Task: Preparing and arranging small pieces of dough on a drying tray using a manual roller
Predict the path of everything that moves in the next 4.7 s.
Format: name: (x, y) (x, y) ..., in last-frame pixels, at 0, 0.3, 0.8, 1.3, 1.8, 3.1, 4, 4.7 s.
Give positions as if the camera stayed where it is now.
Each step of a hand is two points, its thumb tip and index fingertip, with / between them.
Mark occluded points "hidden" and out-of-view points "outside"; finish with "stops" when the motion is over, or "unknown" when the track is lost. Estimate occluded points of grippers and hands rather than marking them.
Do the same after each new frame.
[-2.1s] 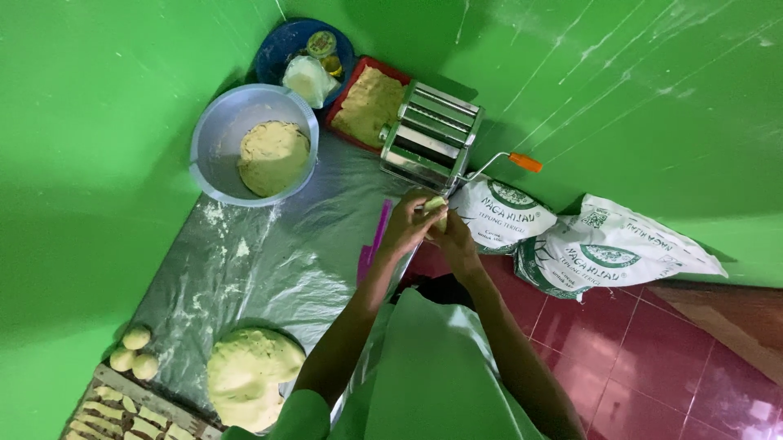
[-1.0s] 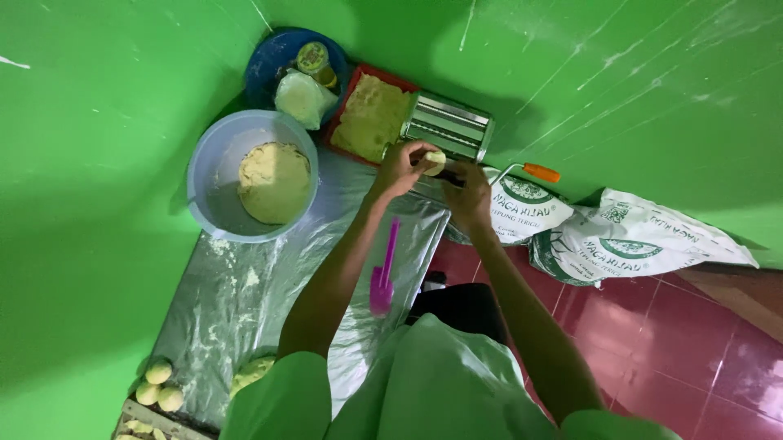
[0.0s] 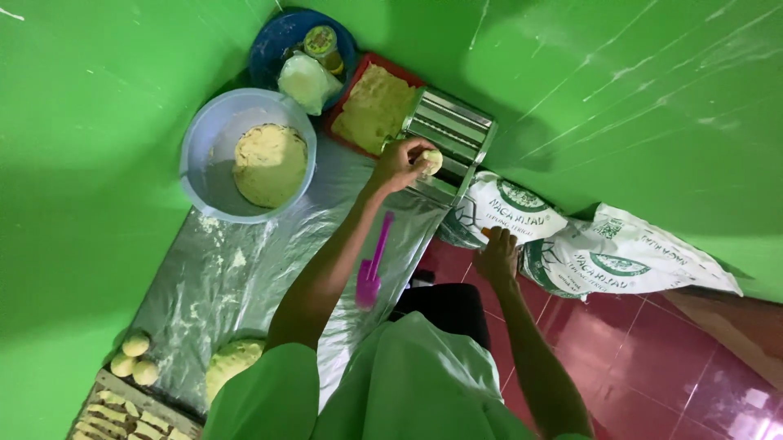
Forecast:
small piece of pale yellow dough: (429, 161) (429, 162) (431, 164) (427, 165) (427, 165) (427, 165) (422, 172) (417, 187)
pasta roller crank with orange handle: (497, 235) (496, 258) (545, 214) (528, 186) (496, 237) (518, 205) (526, 245) (515, 202)
left hand: (427, 164)/(433, 152) (430, 166)/(434, 151) (437, 166)/(437, 151) (386, 185)/(387, 180) (398, 177)/(409, 173) (417, 191)/(414, 187) (399, 195)/(400, 193) (396, 199)/(398, 197)
right hand: (477, 253)/(494, 232) (481, 267)/(492, 265) (529, 213)/(539, 211) (514, 184)/(529, 171) (475, 245)/(486, 237) (505, 195)/(509, 210) (506, 238)/(510, 236) (502, 194)/(507, 205)

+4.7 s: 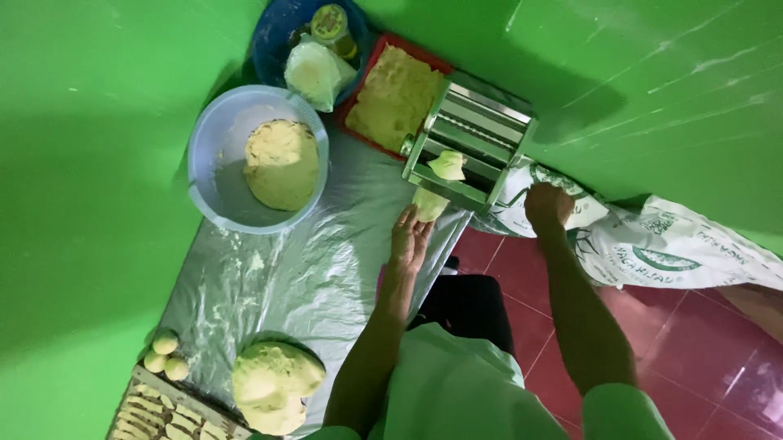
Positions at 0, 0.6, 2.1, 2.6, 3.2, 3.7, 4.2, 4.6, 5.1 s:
small piece of pale yellow dough: (436, 191) (431, 195) (428, 207) (429, 215) (422, 215) stops
pasta roller crank with orange handle: (547, 199) (522, 265) (522, 270) (567, 241) (558, 179) (523, 242) (553, 252) (586, 185) (541, 200)
left hand: (412, 207)/(415, 203) (407, 210)/(413, 207) (401, 223)/(411, 219) (402, 243)/(410, 235) (402, 247)/(404, 234) (397, 250)/(402, 236) stops
right hand: (532, 192)/(537, 202) (501, 263)/(510, 263) (506, 269)/(518, 270) (545, 236)/(548, 241) (543, 175)/(553, 181) (509, 241)/(522, 247) (531, 246)/(536, 253) (562, 181)/(568, 182) (525, 195)/(537, 200)

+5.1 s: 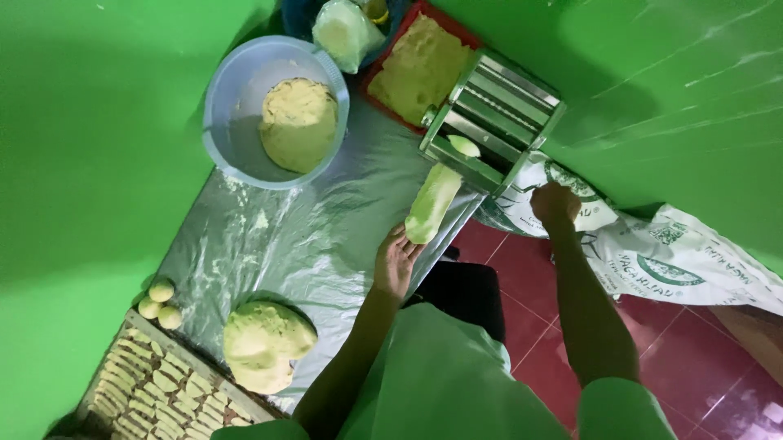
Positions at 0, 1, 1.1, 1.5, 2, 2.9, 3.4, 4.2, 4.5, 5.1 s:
small piece of pale yellow dough: (433, 200) (435, 202) (437, 200) (435, 211) (428, 208) (426, 225) (432, 217) (424, 226) stops
pasta roller crank with orange handle: (553, 198) (597, 205) (599, 200) (601, 176) (538, 208) (596, 210) (554, 200) (595, 204) (584, 172) (530, 256)
left hand: (401, 232)/(408, 220) (405, 230)/(415, 214) (404, 230)/(414, 215) (402, 250)/(410, 233) (399, 252)/(404, 233) (392, 270)/(398, 252) (392, 267)/(404, 249) (384, 272)/(392, 251) (388, 272)/(393, 258) (385, 270)/(395, 249)
right hand: (538, 191)/(548, 198) (572, 198)/(575, 196) (572, 188)/(576, 187) (577, 169)/(581, 172) (522, 200)/(529, 206) (566, 201)/(574, 207) (534, 194)/(545, 202) (567, 192)/(577, 198) (567, 164)/(575, 168) (504, 246)/(519, 254)

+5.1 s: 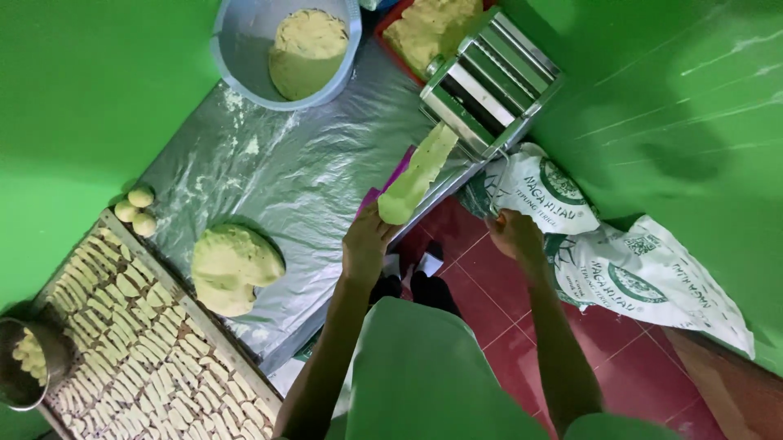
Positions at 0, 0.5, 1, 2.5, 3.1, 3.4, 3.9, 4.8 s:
small piece of pale yellow dough: (417, 176) (410, 181) (406, 180) (376, 199) (344, 212) (340, 232) (319, 234) (332, 236)
pasta roller crank with orange handle: (510, 227) (581, 159) (510, 207) (501, 201) stops
left hand: (370, 216)/(383, 200) (363, 227)/(375, 210) (353, 235)/(370, 214) (340, 236)/(353, 226) (285, 242)/(310, 227) (236, 274)/(281, 251) (182, 291)/(247, 264) (305, 229)/(330, 228)
right hand: (488, 220)/(500, 231) (563, 152)/(572, 163) (490, 202)/(502, 210) (402, 159)/(402, 165) (379, 197)/(369, 206) (401, 192)/(382, 197) (426, 173)/(389, 166) (351, 225)/(353, 219)

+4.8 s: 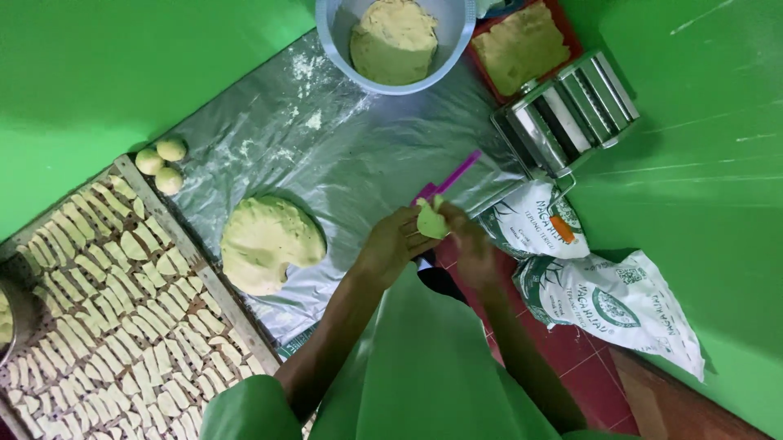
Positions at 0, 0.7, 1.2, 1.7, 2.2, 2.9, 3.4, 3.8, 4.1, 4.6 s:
small piece of pale yellow dough: (431, 220) (426, 203) (438, 224) (438, 214) (427, 207) (391, 208) (392, 207) (401, 209) (425, 219) (480, 235)
left hand: (415, 207)/(429, 211) (423, 205)/(420, 205) (453, 221)/(452, 216) (422, 210)/(422, 205) (388, 202)/(384, 200) (375, 213)/(373, 214) (377, 209)/(371, 208) (388, 207)/(385, 200) (405, 195)/(412, 194) (473, 229)/(469, 212)
right hand: (454, 214)/(451, 208) (424, 238)/(426, 215) (481, 226)/(475, 215) (491, 199)/(456, 200) (460, 209)/(457, 209) (380, 224)/(379, 223) (388, 229)/(381, 218) (418, 204)/(424, 196) (451, 195)/(434, 199) (519, 217)/(505, 244)

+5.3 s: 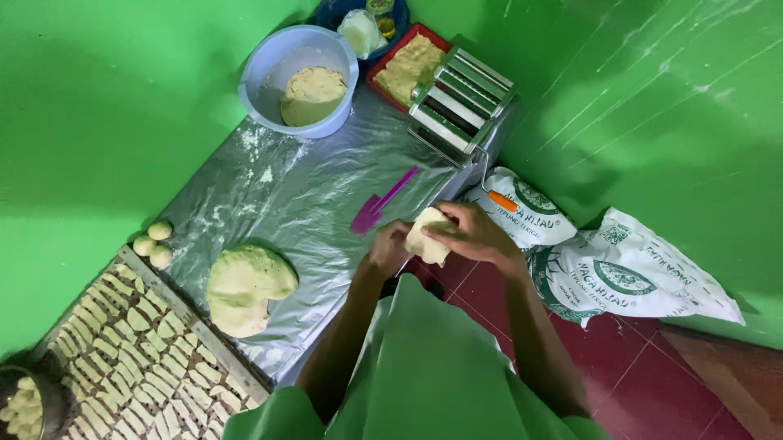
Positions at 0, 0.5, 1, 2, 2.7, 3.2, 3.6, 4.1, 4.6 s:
small piece of pale yellow dough: (428, 235) (464, 229) (441, 196) (444, 97) (447, 103) (452, 110) (455, 110) (471, 100) (470, 98)
pasta roller crank with orange handle: (503, 200) (503, 200) (503, 200) (503, 200) (492, 206) (489, 231) (513, 217) (550, 173) (518, 192)
left hand: (410, 233)/(412, 218) (461, 251)/(465, 254) (446, 220)/(433, 210) (445, 112)/(448, 91) (443, 105)/(447, 95) (450, 110)/(453, 98) (451, 109)/(459, 100) (473, 100)/(473, 95) (467, 99)/(471, 93)
right hand: (435, 234)/(431, 231) (469, 194)/(493, 216) (449, 185)/(458, 190) (445, 99)/(441, 86) (481, 195)/(493, 177) (471, 218)/(484, 215) (502, 200)/(508, 200) (538, 156)/(544, 159) (510, 171)/(514, 180)

